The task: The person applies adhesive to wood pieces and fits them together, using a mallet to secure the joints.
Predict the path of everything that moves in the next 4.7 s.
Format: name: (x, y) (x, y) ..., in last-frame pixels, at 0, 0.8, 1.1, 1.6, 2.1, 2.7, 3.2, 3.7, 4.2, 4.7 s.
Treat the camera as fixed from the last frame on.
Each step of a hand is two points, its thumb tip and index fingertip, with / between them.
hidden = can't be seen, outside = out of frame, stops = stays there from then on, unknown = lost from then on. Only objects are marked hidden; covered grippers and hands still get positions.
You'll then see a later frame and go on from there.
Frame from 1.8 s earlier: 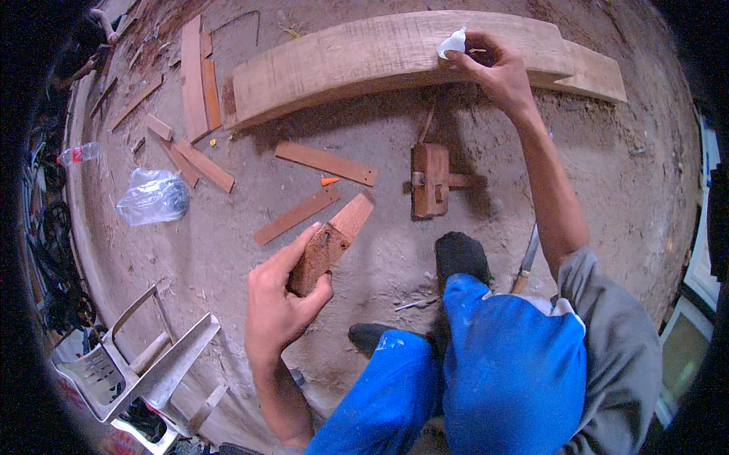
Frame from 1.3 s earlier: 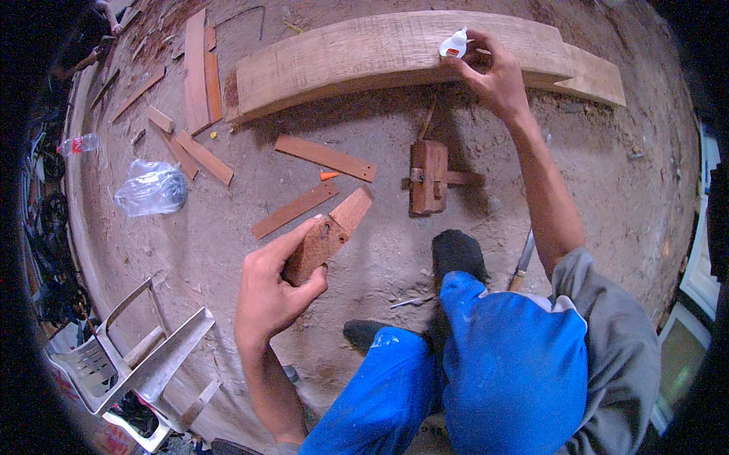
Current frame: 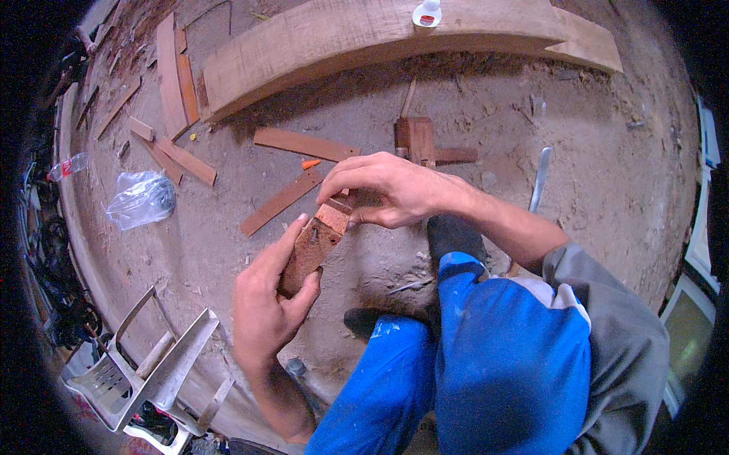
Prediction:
wooden mallet: (418, 141) (418, 141) (418, 141) (418, 141) (418, 141) (392, 185) (384, 175) (350, 165) (423, 295) (404, 259)
L-shaped wooden frame piece: (308, 255) (314, 252) (313, 254) (317, 256) (316, 248) (273, 303) (279, 291) (280, 280) (279, 287) (280, 291)
reddish wooden slat: (335, 213) (338, 209) (337, 212) (335, 207) (320, 207) hidden hidden hidden hidden hidden
left hand: (309, 278)/(300, 218) (316, 276)/(299, 215) (315, 278)/(299, 219) (321, 282)/(303, 222) (319, 271)/(297, 213) (333, 259)/(294, 211) (327, 249)/(298, 229) (329, 239)/(306, 229) (327, 245)/(305, 234) (330, 245)/(301, 225)
right hand: (353, 222)/(325, 199) (354, 224)/(325, 200) (355, 223)/(324, 201) (395, 200)/(378, 152) (467, 164)/(468, 144) (471, 190)/(468, 175) (502, 190)/(480, 152) (476, 237)/(477, 168) (500, 228)/(470, 223) (472, 176)/(442, 184)

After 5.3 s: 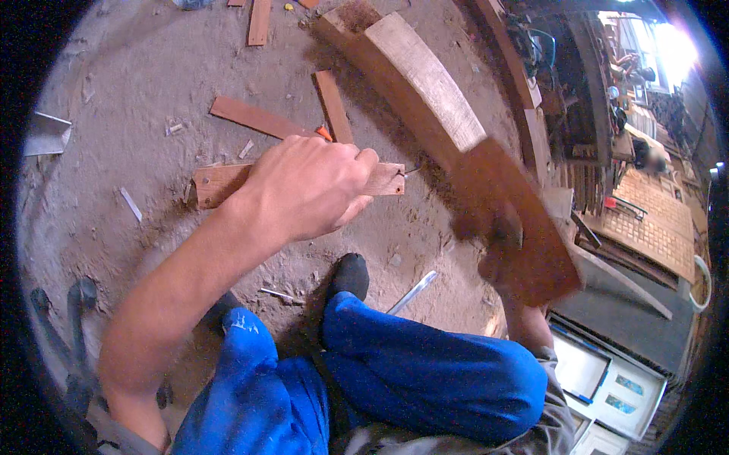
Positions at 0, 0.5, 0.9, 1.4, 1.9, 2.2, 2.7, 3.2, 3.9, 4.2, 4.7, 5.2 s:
wooden mallet: (515, 225) (518, 258) (492, 220) (508, 194) (455, 199) (434, 201) (421, 199) (414, 204) (429, 192) (379, 208) (412, 188) (421, 195)
L-shaped wooden frame piece: (230, 184) (229, 186) (226, 188) (220, 186) (318, 124) (219, 168) (267, 178) (201, 128) (182, 168) (185, 165) (198, 169) (244, 191)
reddish wooden slat: hidden hidden hidden hidden (390, 139) (417, 176) (447, 212) (457, 175) (359, 166) (360, 179) stops
left hand: (358, 196)/(361, 162) (364, 197)/(352, 170) (364, 197)/(351, 171) (352, 201)/(358, 158) (312, 151)/(326, 99) (229, 201)/(246, 140) (197, 204)/(197, 168) (249, 266)/(289, 226) (247, 255)/(269, 245) (251, 255)/(268, 245) (247, 251)/(271, 238) (240, 237)/(237, 212)
right hand: (471, 239)/(470, 220) (477, 250)/(472, 240) (459, 257)/(455, 247) (478, 244)/(474, 233) (428, 236)/(424, 237) (400, 237)/(401, 246) (389, 235)/(393, 236) (385, 237)/(387, 242) (390, 250)/(376, 242) (360, 260)/(365, 259) (389, 228)/(390, 235) (392, 224)/(406, 212)

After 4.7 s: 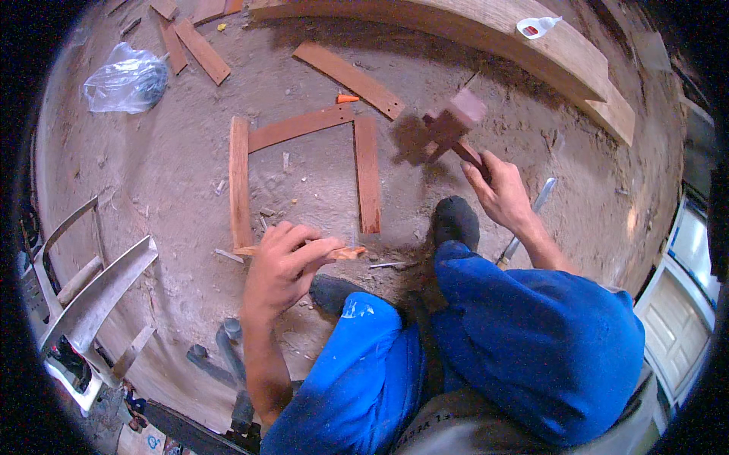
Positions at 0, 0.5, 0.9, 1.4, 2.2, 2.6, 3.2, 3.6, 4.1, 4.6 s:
wooden mallet: (452, 127) (470, 129) (495, 156) stops
L-shaped wooden frame piece: (241, 227) (278, 231) (245, 256) (234, 296) (164, 180) (199, 285) (226, 248) (186, 310) (198, 298) (238, 226)
reddish wooden slat: (367, 174) (367, 174) (356, 203) (369, 183) (314, 154) (375, 383) hidden (343, 310) (239, 359) (229, 331)
left hand: (324, 261)/(336, 243) (295, 271)/(282, 252) (197, 274)/(210, 248) (144, 248)/(167, 239) (174, 186)/(177, 183) (156, 224)/(179, 209) (206, 215)/(198, 199) (119, 194)/(150, 208) (159, 208)/(193, 217) (211, 235)/(230, 242)
right hand: (467, 166)/(476, 168) (471, 156)/(482, 135) (379, 175)/(350, 173) (396, 146)/(386, 134) (441, 136)/(421, 103) (425, 108)/(398, 134) (410, 132)/(379, 144) (422, 197)/(400, 197) (427, 223)/(393, 209) (428, 213)/(388, 189)

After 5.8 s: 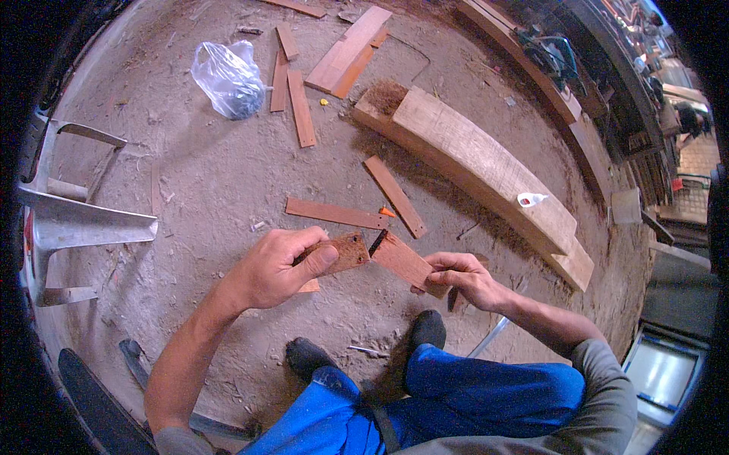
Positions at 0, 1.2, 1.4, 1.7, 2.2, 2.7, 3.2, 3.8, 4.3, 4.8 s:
L-shaped wooden frame piece: (342, 255) (305, 285) (295, 284) (289, 288) (279, 290) (286, 289) (247, 303) (218, 267) (235, 258) (253, 257)
reddish wooden slat: (408, 264) (364, 291) (354, 290) (347, 289) (339, 292) (345, 292) (388, 245) stops
left hand: (336, 253)/(318, 257) (325, 312)/(304, 270) (315, 311)/(295, 267) (308, 313)/(290, 271) (297, 316)/(282, 272) (307, 315)/(286, 269) (237, 195)/(257, 217) (237, 203)/(223, 193) (221, 201)/(210, 198) (254, 220)/(229, 215)
right hand: (431, 280)/(414, 268) (400, 315)/(392, 278) (396, 315)/(388, 279) (391, 313)/(384, 279) (388, 314)/(379, 282) (390, 314)/(385, 288) (409, 279)/(412, 232) (432, 292)/(427, 261) stops

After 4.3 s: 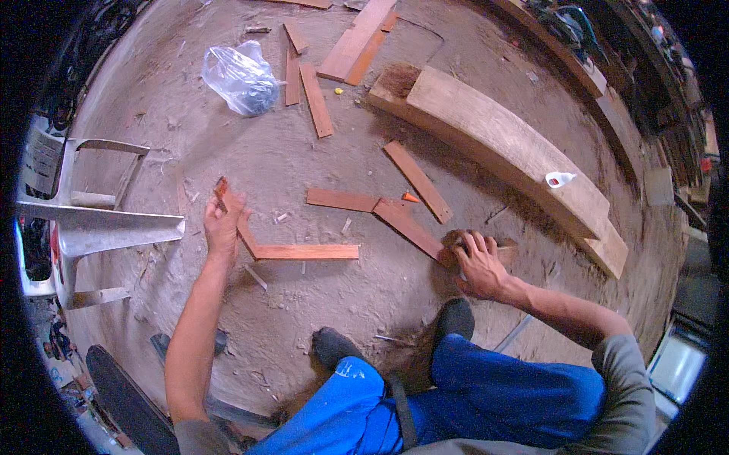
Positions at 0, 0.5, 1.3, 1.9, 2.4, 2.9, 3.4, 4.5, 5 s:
L-shaped wooden frame piece: (257, 251) (277, 249) (281, 248) (308, 258) (305, 258) (306, 258) (306, 258) (319, 286) (318, 286)
reddish wooden slat: (412, 232) (412, 232) (410, 231) (394, 211) (391, 194) (390, 191) (393, 192) (405, 210) (405, 213)
left hand: (240, 197)/(230, 195) (276, 213)/(252, 209) (284, 243)/(273, 236) (307, 255)/(297, 248) (306, 254)/(296, 247) (304, 257)/(295, 247) (305, 257)/(296, 249) (322, 300)/(309, 279) (319, 298)/(308, 279)
right hand: (458, 279)/(456, 246) (459, 280)/(457, 249) (449, 267)/(453, 247) (423, 252)/(423, 240) (420, 236)/(419, 227) (418, 233)/(414, 223) (420, 240)/(416, 232) (425, 261)/(427, 249) (423, 265)/(426, 255)

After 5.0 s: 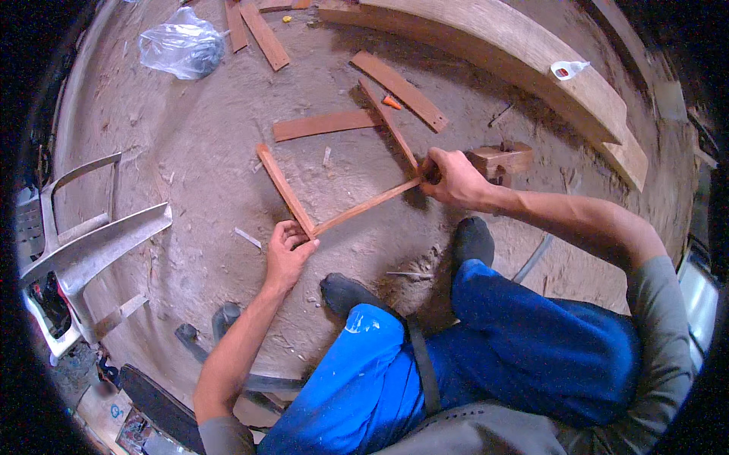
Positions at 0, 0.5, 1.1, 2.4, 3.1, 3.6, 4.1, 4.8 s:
L-shaped wooden frame piece: (313, 230) (310, 231) (308, 232) (312, 229) (299, 234) stops
reddish wooden slat: (390, 127) (387, 130) (389, 133) (394, 139) (376, 135) (383, 142) (388, 139) (389, 139)
left hand: (317, 243)/(302, 225) (316, 240)/(298, 225) (296, 206)/(291, 217) (408, 196)/(405, 184) (398, 196)/(393, 182) (399, 205)/(394, 191) (402, 199)/(397, 190) (403, 201)/(398, 196)
right hand: (425, 185)/(427, 172) (423, 188)/(423, 177) (421, 193)/(427, 184) (439, 208)/(422, 192) (423, 197)/(415, 179) (417, 203)/(415, 194) (424, 205)/(413, 194) (415, 198)/(415, 193)

